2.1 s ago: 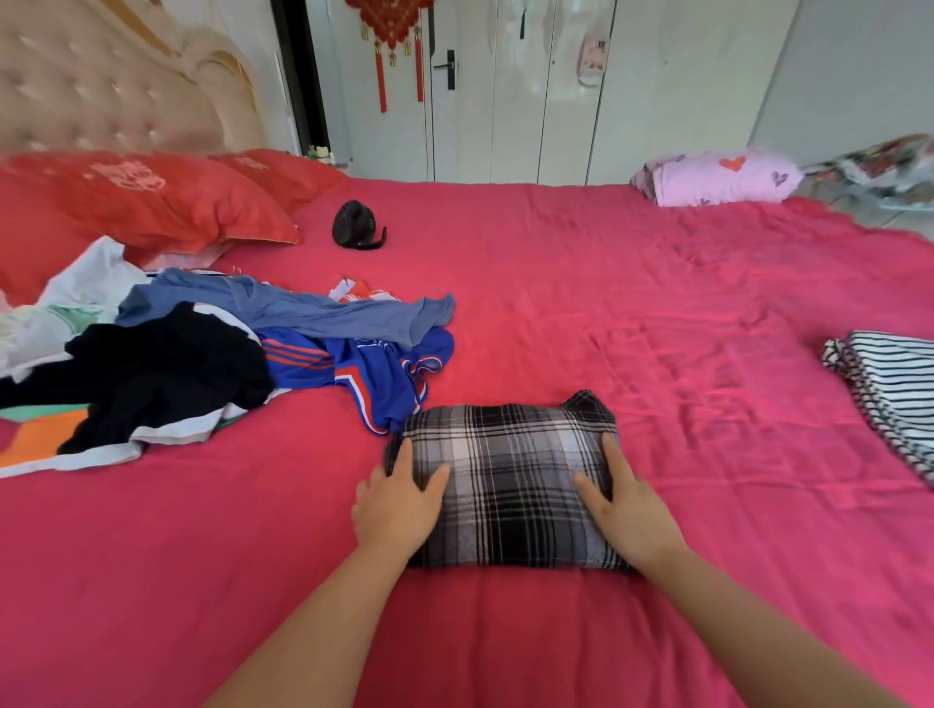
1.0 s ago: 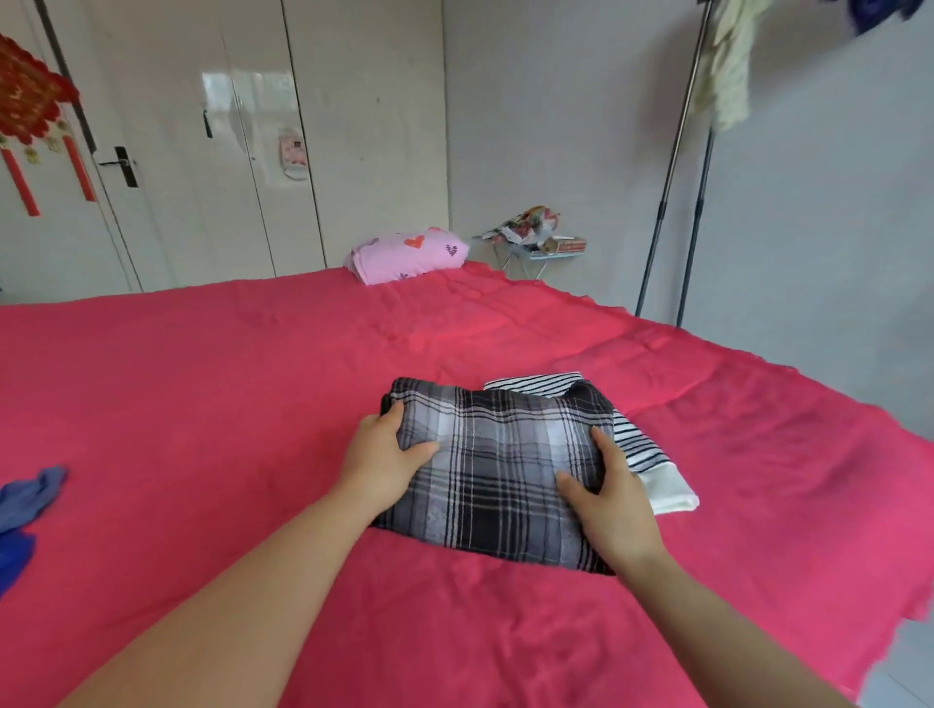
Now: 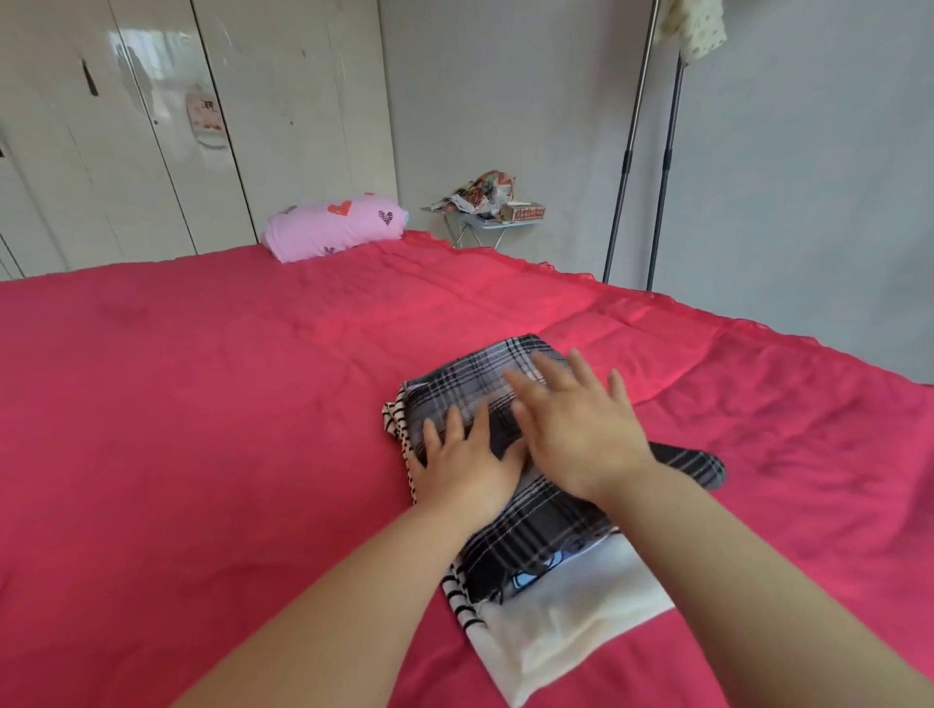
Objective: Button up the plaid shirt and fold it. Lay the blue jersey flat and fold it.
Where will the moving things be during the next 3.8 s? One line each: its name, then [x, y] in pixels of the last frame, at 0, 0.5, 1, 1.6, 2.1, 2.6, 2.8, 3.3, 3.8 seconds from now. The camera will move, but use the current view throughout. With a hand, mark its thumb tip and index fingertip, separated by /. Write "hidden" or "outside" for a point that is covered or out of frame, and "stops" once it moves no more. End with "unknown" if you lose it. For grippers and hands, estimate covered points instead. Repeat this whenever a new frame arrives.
black and grey plaid shirt: [514, 453] [525, 417] stops
left hand: [519, 432]/[484, 395] [509, 479]/[483, 438] outside/[160, 636] unknown
right hand: [515, 397]/[507, 361] [526, 454]/[515, 418] outside/[244, 640] outside unknown

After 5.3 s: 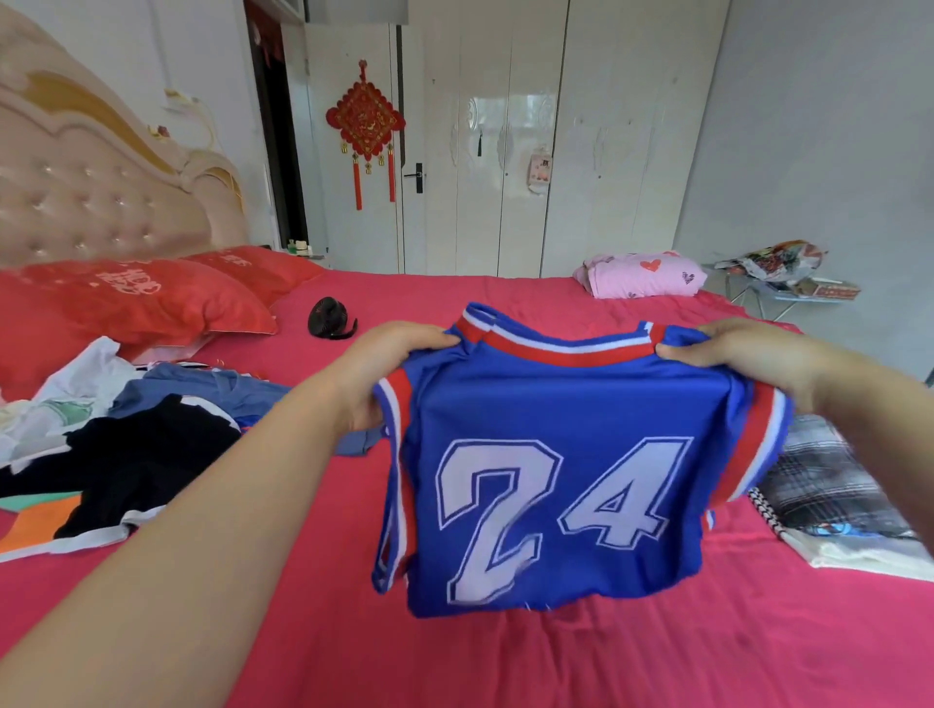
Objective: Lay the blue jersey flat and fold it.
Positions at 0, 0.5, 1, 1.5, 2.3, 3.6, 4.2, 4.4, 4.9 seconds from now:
blue, white and red number 24 jersey: [562, 474] [528, 522] [523, 552] [523, 543] [493, 486] [531, 617] [521, 563] [518, 553] [516, 545]
left hand: [455, 346]/[456, 364] [438, 381]/[436, 397] [446, 464]/[404, 452] [440, 525]/[437, 541] [427, 429]/[398, 444] outside/[375, 649] [437, 465]/[439, 467] [445, 442]/[441, 438] [441, 417]/[434, 419]
right hand: [645, 364]/[644, 372] [590, 394]/[622, 407] [587, 490]/[595, 474] [604, 525]/[593, 527] [571, 450]/[575, 449] outside [594, 474]/[601, 488] [581, 444]/[579, 456] [569, 423]/[574, 432]

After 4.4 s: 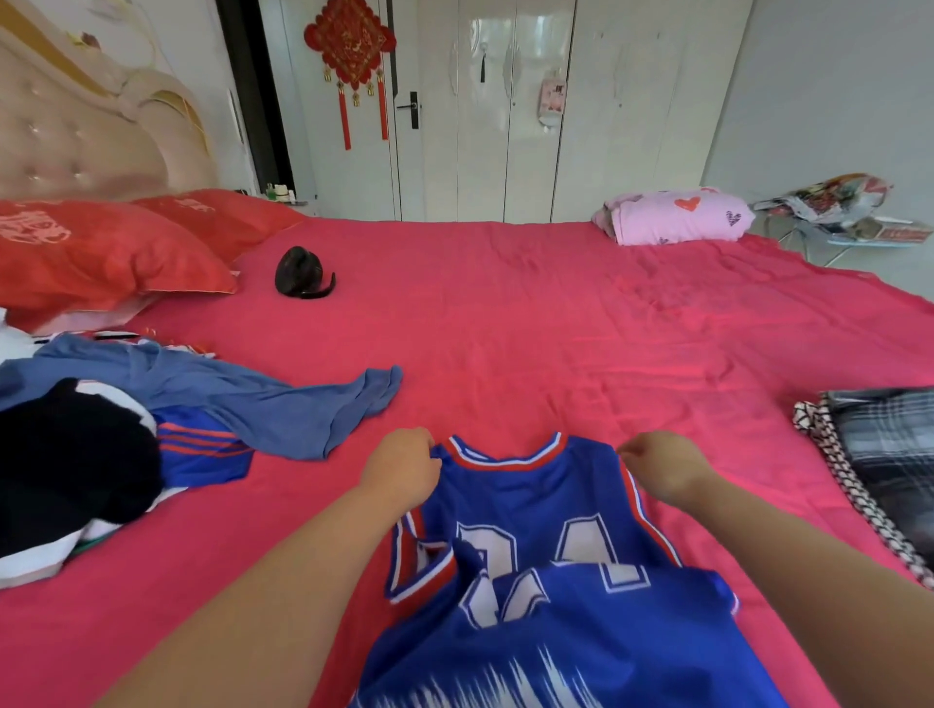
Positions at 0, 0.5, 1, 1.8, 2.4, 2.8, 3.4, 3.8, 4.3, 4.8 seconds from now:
blue, white and red number 24 jersey: [540, 620] [534, 589] [534, 536] [545, 570] [548, 635] [559, 686] [560, 685] [539, 602] [537, 602] outside
left hand: [431, 452]/[427, 443] [430, 408]/[421, 409] [467, 391]/[457, 353] [457, 570]/[442, 549] outside outside [468, 658]/[466, 600] [454, 441]/[442, 422] [447, 411]/[439, 400] [423, 605]/[428, 587]
right hand: [629, 452]/[625, 467] [606, 414]/[611, 426] [579, 389]/[584, 358] [664, 548]/[658, 504] outside outside [673, 676]/[649, 614] [613, 454]/[603, 426] [609, 428]/[609, 418] [746, 634]/[732, 622]

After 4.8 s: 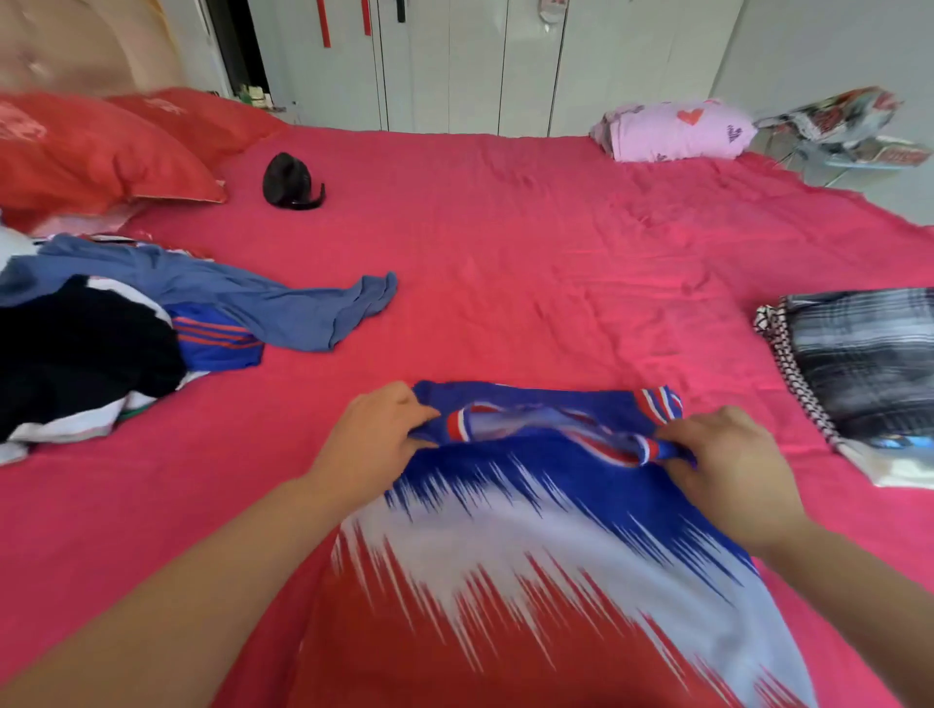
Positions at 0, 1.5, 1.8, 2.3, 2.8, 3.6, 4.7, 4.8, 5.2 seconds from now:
blue, white and red number 24 jersey: [547, 540] [538, 511] [536, 518] [539, 527] [549, 530] [511, 503] [410, 517] [416, 519] [414, 525]
left hand: [424, 441]/[427, 435] [381, 370]/[380, 374] [456, 417]/[445, 381] [463, 551]/[450, 471] [577, 558]/[558, 486] [684, 459]/[694, 441] [404, 434]/[407, 386] [421, 468]/[422, 421] [389, 466]/[354, 411]
right hand: [678, 462]/[668, 454] [717, 411]/[708, 411] [642, 408]/[653, 394] [628, 538]/[634, 545] [703, 576]/[751, 523] [713, 601]/[717, 552] [416, 522]/[400, 503] [440, 514]/[439, 482] [422, 619]/[433, 536]

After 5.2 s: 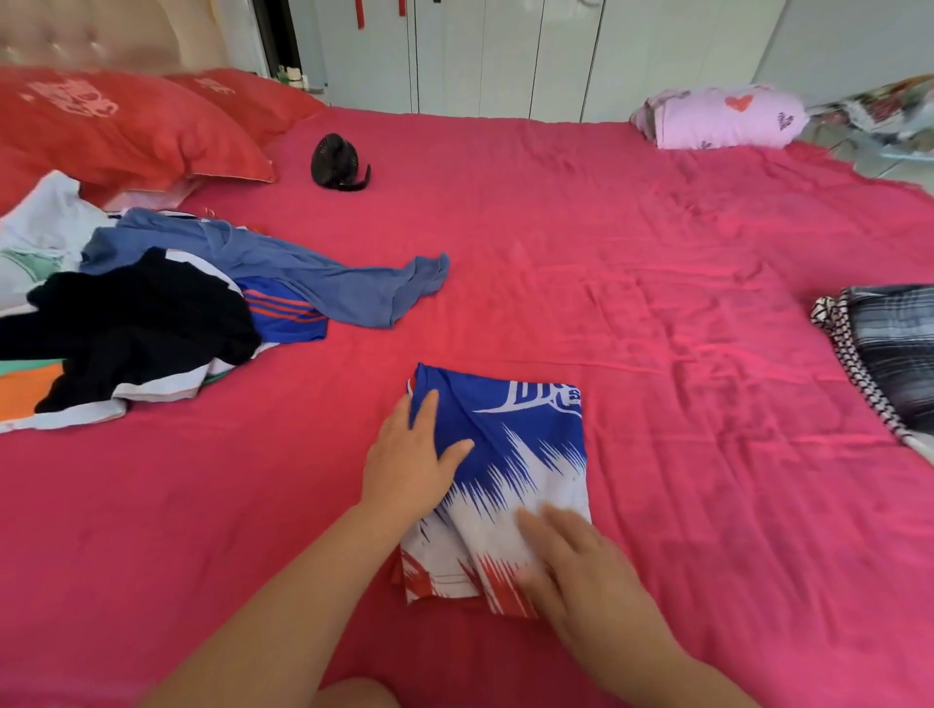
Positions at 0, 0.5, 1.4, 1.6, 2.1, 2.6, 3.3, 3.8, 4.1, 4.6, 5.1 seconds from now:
blue, white and red number 24 jersey: [496, 489] [491, 496] [493, 507] [490, 499] [489, 487] [510, 481] [806, 456] outside [914, 375] [907, 379] outside
left hand: [465, 435]/[428, 382] [423, 455]/[414, 408] [483, 425]/[445, 376] [485, 478]/[451, 419] [462, 454]/[425, 405] [489, 444]/[464, 402] [847, 379]/[798, 330] outside outside [927, 416]/[922, 372] [647, 413]/[622, 377]
right hand: [517, 571]/[512, 500] [539, 437]/[538, 399] [527, 414]/[535, 384] [513, 468]/[520, 427] [535, 489]/[555, 448] [583, 476]/[571, 444] outside outside outside outside [678, 422]/[675, 388]

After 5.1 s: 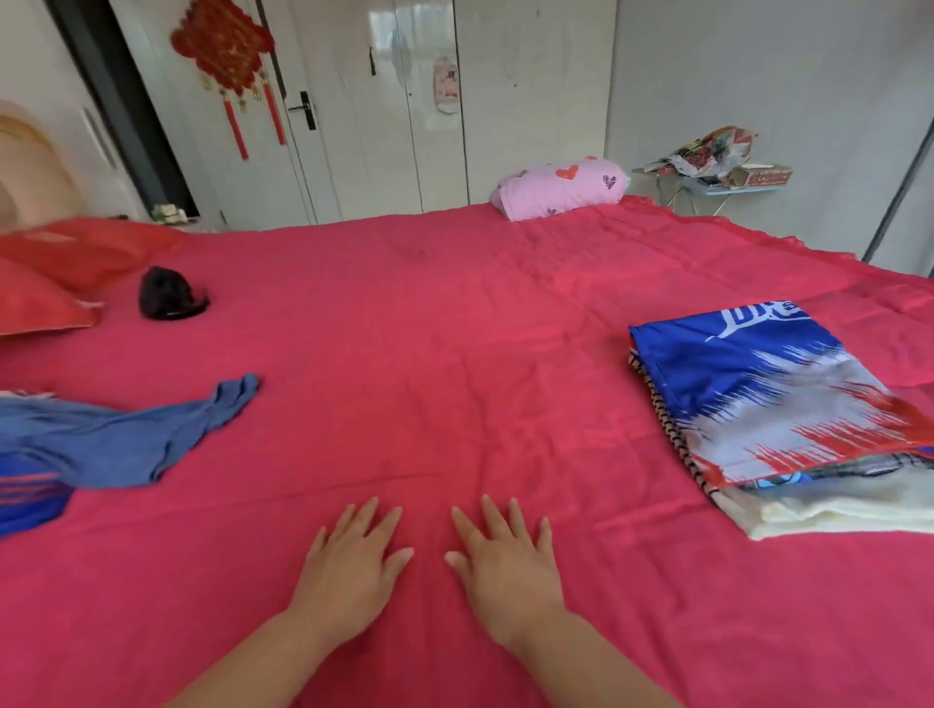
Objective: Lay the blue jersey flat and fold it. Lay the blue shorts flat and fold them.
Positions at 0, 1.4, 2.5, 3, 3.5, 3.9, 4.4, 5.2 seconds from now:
plain grey-blue garment: [95, 438] outside outside [5, 689] outside outside outside outside
left hand: [416, 538]/[400, 492] [165, 523]/[163, 529] [202, 611]/[222, 554] [243, 562]/[252, 494] [105, 323]/outside outside unknown
right hand: [448, 543]/[455, 494] [261, 586]/[281, 567] [362, 603]/[368, 567] [287, 515]/[254, 504] [363, 575]/[383, 585] [548, 388]/[546, 405] [476, 43]/[464, 46] [474, 614]/[494, 646]

